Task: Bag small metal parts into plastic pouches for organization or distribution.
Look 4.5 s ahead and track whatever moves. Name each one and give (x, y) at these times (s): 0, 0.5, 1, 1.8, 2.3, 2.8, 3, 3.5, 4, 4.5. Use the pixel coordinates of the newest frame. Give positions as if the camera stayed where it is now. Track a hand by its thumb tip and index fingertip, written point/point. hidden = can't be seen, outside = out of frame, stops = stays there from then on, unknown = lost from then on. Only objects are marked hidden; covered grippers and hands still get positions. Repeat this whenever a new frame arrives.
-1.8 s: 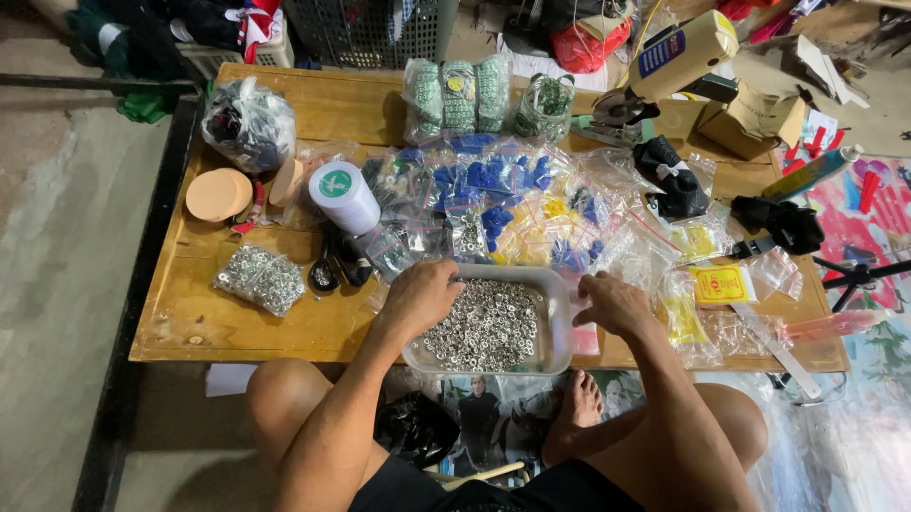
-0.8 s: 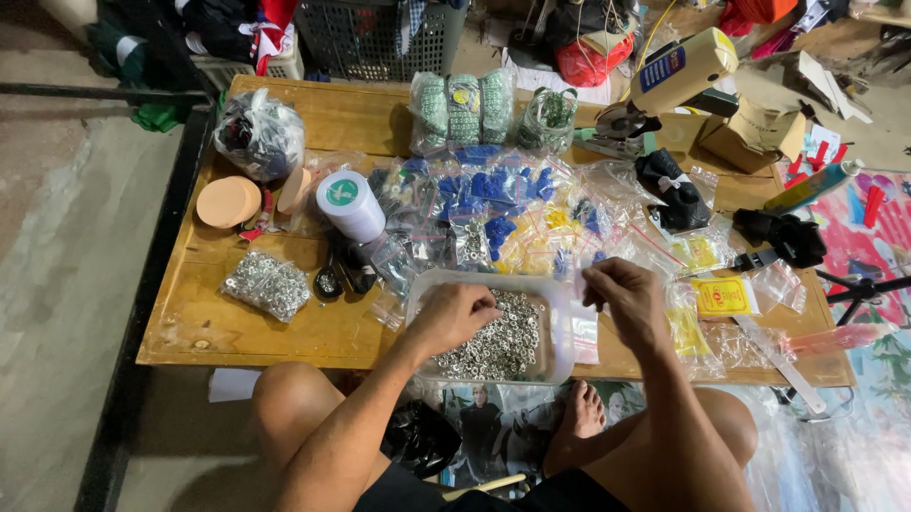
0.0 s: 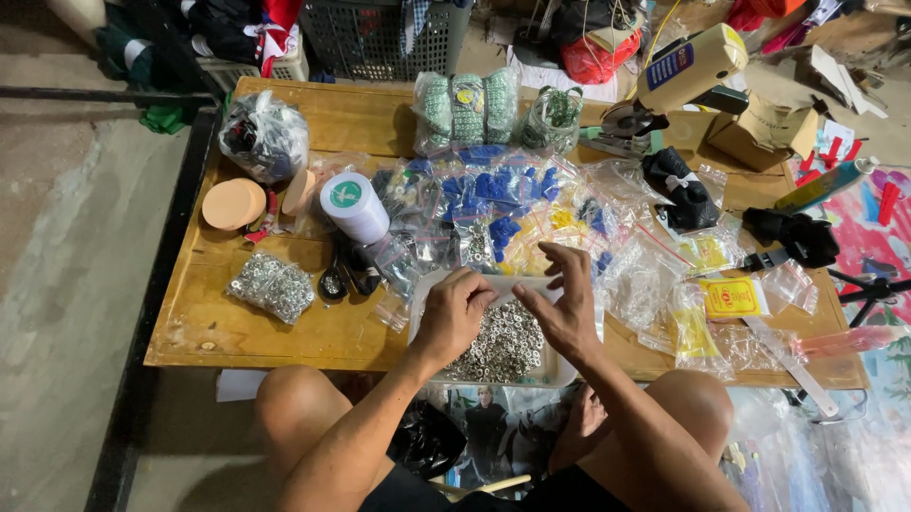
small clear zip pouch: (512, 289) (497, 303) (492, 312) (496, 306) (501, 307) (493, 303) (464, 278) (453, 272) (451, 273) (454, 288)
small pouch of metal rings: (475, 245) (475, 245) (475, 245) (475, 245) (475, 245) (475, 245) (475, 245) (439, 244) (393, 264) (393, 264)
left hand: (499, 292)/(491, 298) (506, 288)/(511, 290) (504, 294)/(489, 301) (510, 317)/(492, 310) (499, 334)/(503, 309) (514, 311)/(508, 302) (489, 284)/(474, 275) (476, 280)/(460, 270) (478, 285)/(463, 268) (484, 304)/(477, 278)
right hand: (516, 283)/(543, 244) (493, 294)/(488, 306) (490, 313)/(494, 317) (504, 319)/(497, 312) (495, 321)/(500, 316) (505, 295)/(494, 297) (495, 258)/(495, 247) (472, 282)/(459, 271) (482, 334)/(483, 314) (482, 336)/(480, 336)

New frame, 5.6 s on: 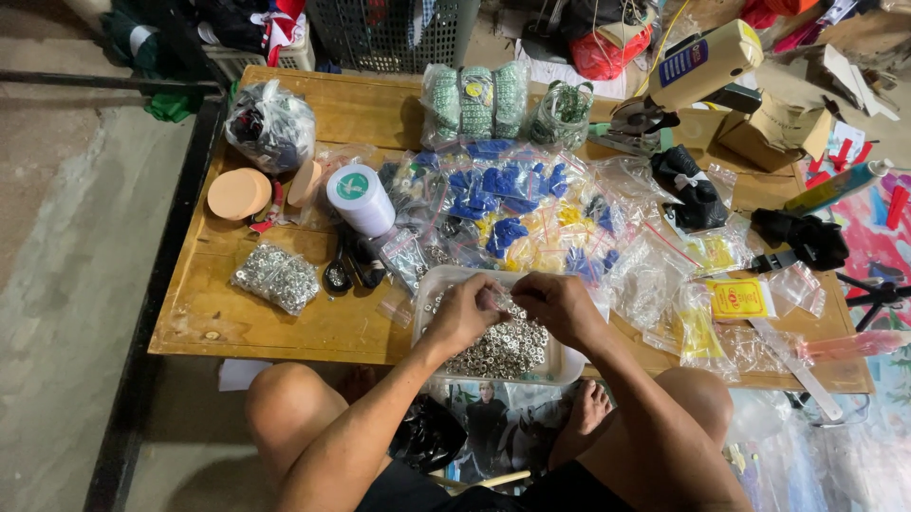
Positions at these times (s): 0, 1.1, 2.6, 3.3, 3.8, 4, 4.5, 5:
small clear zip pouch: (491, 300) (492, 304) (489, 299) (475, 289) (492, 301) (494, 306) (475, 285) (496, 299)
left hand: (509, 320)/(503, 299) (508, 327)/(507, 300) (501, 321)/(502, 297) (487, 306)/(490, 280) (504, 325)/(501, 302) (503, 330)/(507, 304) (488, 303)/(487, 280) (513, 321)/(501, 298)
right hand: (516, 300)/(510, 292) (514, 294)/(508, 286) (516, 294)/(511, 284) (521, 355)/(517, 337) (523, 300)/(515, 294) (508, 307)/(496, 297) (509, 333)/(507, 328) (508, 290)/(511, 284)

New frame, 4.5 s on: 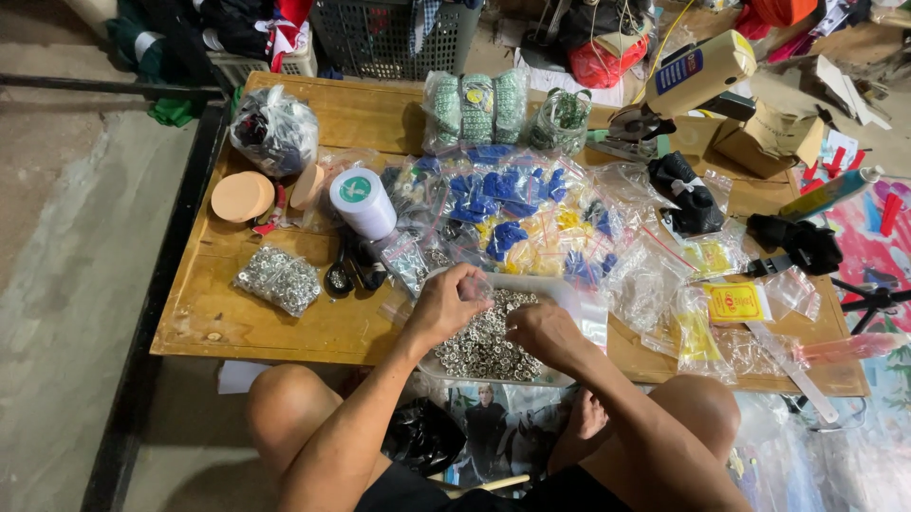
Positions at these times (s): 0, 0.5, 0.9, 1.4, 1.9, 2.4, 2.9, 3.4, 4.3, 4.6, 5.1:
small clear zip pouch: (474, 290) (494, 304) (499, 309) (498, 316) (500, 323) (502, 310) (468, 260) (435, 239) (410, 264) stops
small clear zip pouch: hidden hidden hidden hidden hidden hidden hidden hidden (588, 285) (525, 297) (509, 313)
left hand: (487, 309)/(486, 285) (511, 326)/(500, 303) (513, 316)/(502, 312) (505, 296)/(507, 302) (500, 307)/(500, 310) (506, 319)/(497, 319) (468, 257)/(465, 265) (434, 237)/(424, 227) (505, 297)/(504, 298) (537, 316)/(524, 318) (512, 302)/(513, 298)
right hand: (507, 338)/(506, 333) (506, 295)/(509, 289) (511, 296)/(512, 296) (504, 303)/(506, 297) (501, 318)/(505, 319) (517, 299)/(519, 303) (522, 304)/(517, 297) (587, 294)/(586, 289) (600, 271)/(601, 278) (543, 292)/(546, 299) (517, 300)/(514, 307)

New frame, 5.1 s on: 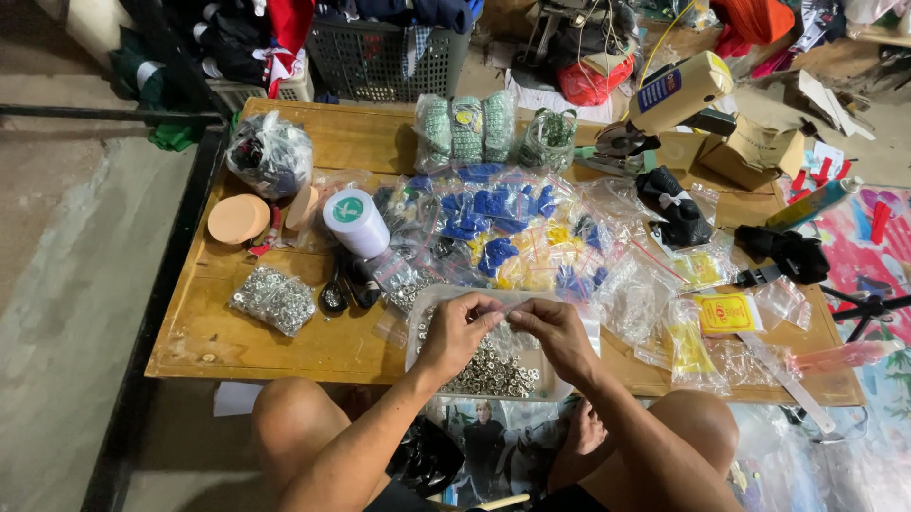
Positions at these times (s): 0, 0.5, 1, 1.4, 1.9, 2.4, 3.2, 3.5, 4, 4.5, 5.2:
small clear zip pouch: (501, 326) (495, 332) (498, 326) (496, 325) (505, 324) (500, 327) (495, 325) (489, 324) (462, 303) (466, 312) (489, 326)
left hand: (504, 315)/(505, 310) (505, 310)/(488, 319) (511, 324)/(492, 327) (506, 329)/(497, 322) (516, 346)/(507, 321) (498, 354)/(496, 326) (522, 343)/(503, 322) (512, 339)/(503, 322) (486, 310)/(474, 296) (492, 327)/(484, 300) (511, 346)/(499, 319)
right hand: (509, 312)/(506, 320) (494, 327)/(497, 330) (506, 322)/(503, 304) (507, 325)/(510, 324) (501, 341)/(501, 330) (502, 335)/(498, 328) (514, 313)/(503, 319) (499, 325)/(491, 334) (502, 342)/(502, 333) (493, 344)/(491, 339) (504, 324)/(499, 316)

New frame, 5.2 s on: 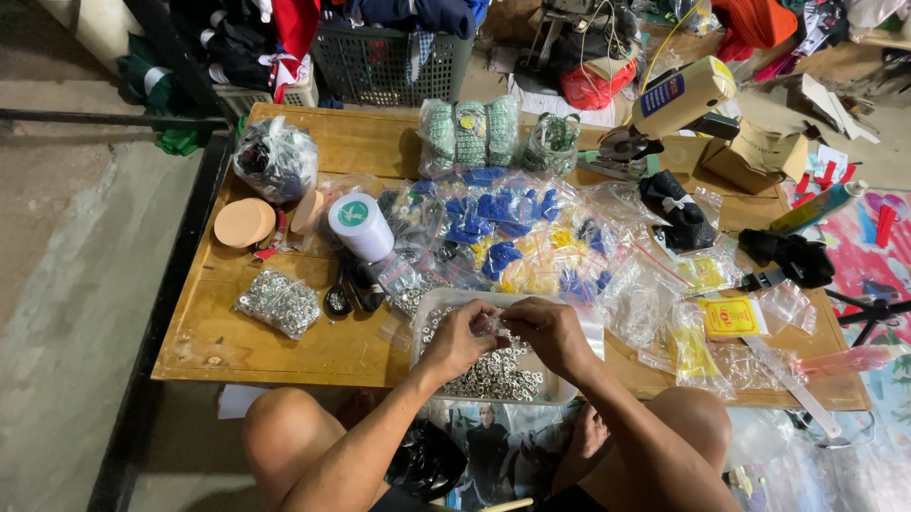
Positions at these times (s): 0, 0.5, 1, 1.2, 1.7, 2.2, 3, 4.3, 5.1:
small clear zip pouch: (490, 326) (489, 329) (463, 309) (466, 313) (470, 316) (471, 316) (486, 328) (480, 320) (486, 326)
left hand: (511, 345)/(500, 319) (507, 348)/(499, 325) (480, 321)/(467, 299) (485, 330)/(472, 304) (485, 333)/(478, 310) (488, 334)/(481, 313) (500, 353)/(495, 332) (494, 338)/(484, 318) (501, 324)/(494, 318)
right hand: (504, 324)/(500, 316) (502, 321)/(499, 314) (480, 364)/(476, 344) (475, 371)/(476, 365) (493, 350)/(489, 347) (494, 358)/(492, 359) (496, 329)/(489, 321) (508, 315)/(503, 308) (495, 327)/(497, 324)

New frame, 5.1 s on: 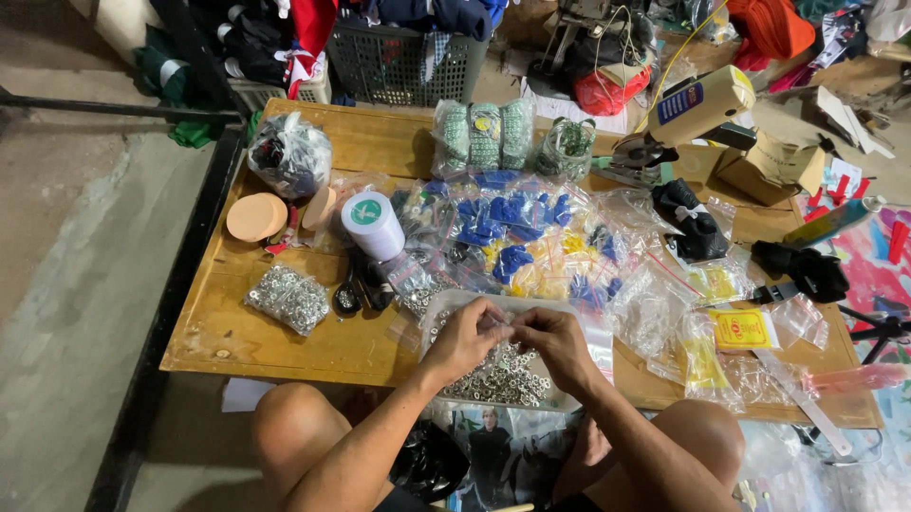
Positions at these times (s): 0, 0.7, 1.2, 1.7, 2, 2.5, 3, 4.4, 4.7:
small clear zip pouch: (497, 330) (505, 340) (509, 336) (521, 335) (522, 333) (511, 322) (473, 260) (411, 273) (411, 273)
small clear zip pouch: hidden hidden hidden hidden hidden hidden hidden (592, 357) (597, 303)
left hand: (512, 329)/(505, 323) (508, 321)/(511, 327) (507, 316)/(509, 329) (510, 337)/(508, 340) (510, 339)/(508, 340) (494, 310)/(494, 311) (460, 257)/(458, 254) (481, 305)/(478, 296) (498, 313)/(497, 307)
right hand: (506, 332)/(508, 329) (507, 331)/(510, 329) (517, 318)/(522, 326) (534, 308)/(532, 315) (534, 304)/(533, 310) (524, 308)/(528, 318) (544, 299)/(546, 309) (586, 335)/(583, 336) (608, 291)/(612, 295)

